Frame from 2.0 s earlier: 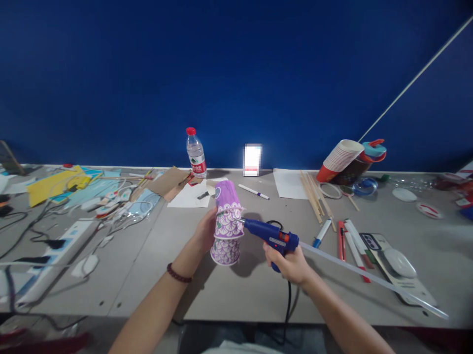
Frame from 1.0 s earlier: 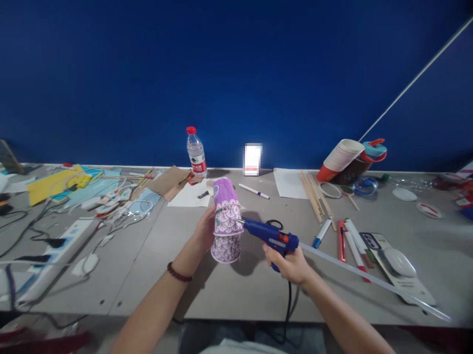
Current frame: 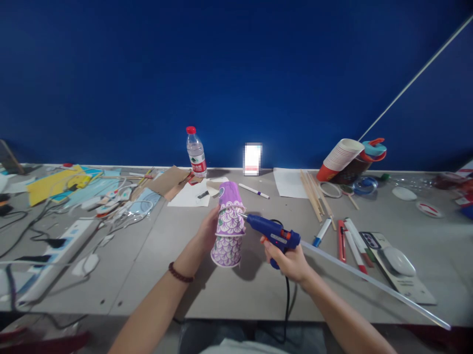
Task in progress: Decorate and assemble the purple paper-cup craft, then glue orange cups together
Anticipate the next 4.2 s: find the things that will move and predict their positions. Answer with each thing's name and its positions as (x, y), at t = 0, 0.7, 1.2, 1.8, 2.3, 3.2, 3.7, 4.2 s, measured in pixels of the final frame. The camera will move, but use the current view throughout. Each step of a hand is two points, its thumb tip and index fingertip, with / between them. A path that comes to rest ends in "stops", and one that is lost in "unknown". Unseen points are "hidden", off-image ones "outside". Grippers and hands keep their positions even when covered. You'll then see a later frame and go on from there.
purple paper-cup fish craft: (230, 223) (233, 229) (234, 229) (234, 227) (232, 223) (228, 219) (225, 217) (223, 216)
left hand: (222, 204)/(239, 213) (227, 205)/(244, 217) (228, 206)/(246, 218) (227, 205)/(244, 215) (225, 203)/(240, 210) (223, 199)/(237, 203) (219, 200)/(231, 200) (218, 202)/(221, 191)
right hand: (263, 241)/(263, 248) (262, 241)/(260, 245) (259, 242)/(257, 237) (259, 242)/(257, 236) (258, 245)/(259, 242) (258, 241)/(260, 248) (261, 238)/(259, 244) (260, 237)/(258, 243)

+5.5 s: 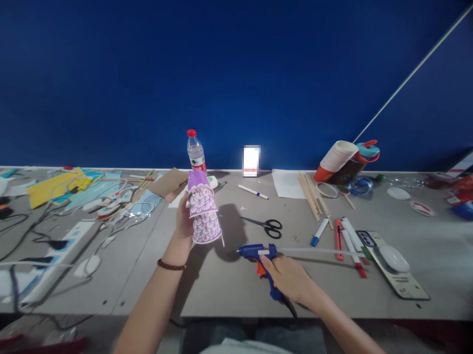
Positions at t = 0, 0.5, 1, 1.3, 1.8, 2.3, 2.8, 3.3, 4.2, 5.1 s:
purple paper-cup fish craft: (202, 206) (204, 206) (203, 206) (205, 206) (206, 207) (207, 205) (230, 192) (238, 189) stops
small white paper cutout: (242, 207) (242, 207) (242, 207) (242, 207) (242, 207) (245, 200) (250, 183) (255, 181) stops
left hand: (191, 190)/(207, 189) (192, 191)/(208, 191) (191, 191)/(208, 191) (194, 192)/(210, 192) (195, 193)/(211, 192) (195, 190)/(211, 189) (223, 179)/(232, 178) (233, 178)/(240, 171) (237, 181)/(241, 170) (240, 181)/(239, 168)
right hand: (263, 256)/(268, 276) (257, 260)/(267, 274) (258, 211)/(255, 213) (247, 207)/(243, 207) (246, 206)/(243, 210) (246, 207)/(244, 207) (254, 188)/(257, 190) (257, 185)/(258, 189) (258, 185)/(261, 191) (258, 186)/(263, 192)

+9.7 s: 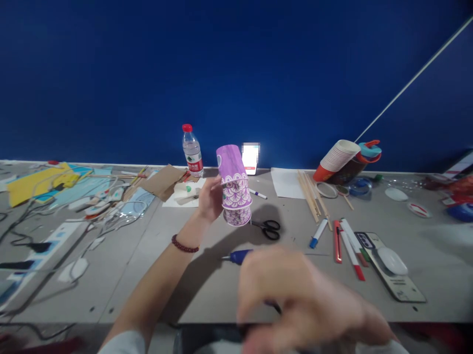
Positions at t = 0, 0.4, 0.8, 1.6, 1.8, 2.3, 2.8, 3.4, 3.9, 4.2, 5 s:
left hand: (222, 177)/(236, 173) (230, 181)/(235, 167) (235, 182)/(234, 164) (237, 182)/(234, 164) stops
right hand: (241, 295)/(241, 292) (258, 189)/(257, 189) (257, 188)/(255, 191) (257, 188)/(256, 192) (258, 188)/(256, 192) (258, 189)/(255, 193) (260, 189)/(257, 193) (257, 191)/(257, 193) (258, 193)/(257, 194) (258, 193)/(256, 195) (260, 188)/(259, 189)

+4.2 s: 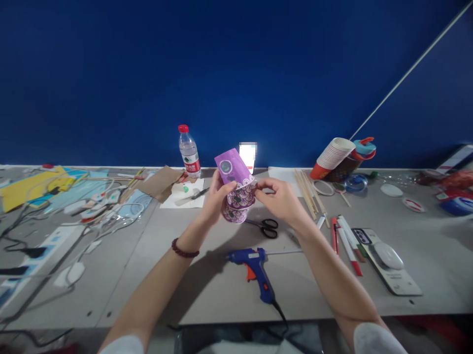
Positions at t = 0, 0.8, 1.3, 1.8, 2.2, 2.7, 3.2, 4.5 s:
purple paper-cup fish craft: (236, 185) (237, 185) (238, 186) (238, 186) (238, 187) (238, 190) (235, 194) (230, 188)
left hand: (235, 183)/(230, 164) (236, 182)/(231, 164) (237, 181)/(232, 165) (238, 181)/(233, 167) (238, 182)/(233, 168) (228, 175)/(241, 175) (223, 171)/(242, 180) (220, 171)/(235, 175)
right hand: (255, 191)/(253, 194) (257, 187)/(255, 188) (257, 188)/(256, 190) (257, 188)/(255, 190) (256, 189)/(255, 191) (256, 186)/(255, 178) (247, 195)/(242, 183) (241, 203)/(233, 186)

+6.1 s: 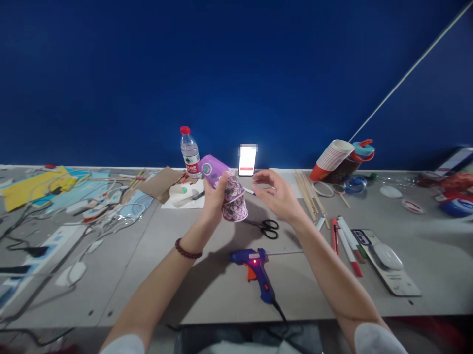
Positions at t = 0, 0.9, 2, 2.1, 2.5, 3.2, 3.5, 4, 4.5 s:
purple paper-cup fish craft: (228, 190) (239, 180) (243, 196) (246, 194) stops
curved white paper-cup scrap: (182, 192) (182, 192) (183, 192) (185, 188) (210, 180) (236, 208) (236, 203) (234, 202) (234, 199)
left hand: (226, 173)/(217, 169) (206, 165)/(198, 161) (178, 199)/(174, 200) (180, 195)/(178, 196) (207, 184)/(208, 180) (238, 197)/(239, 188) (238, 192)/(236, 184) (234, 192)/(233, 193) (235, 189)/(233, 191)
right hand: (251, 188)/(252, 179) (254, 198)/(255, 173) (259, 198)/(258, 186) (259, 199)/(257, 187) (259, 192)/(258, 184) (241, 214)/(232, 196) (241, 212)/(236, 194) (252, 202)/(251, 200) (268, 230)/(268, 227)

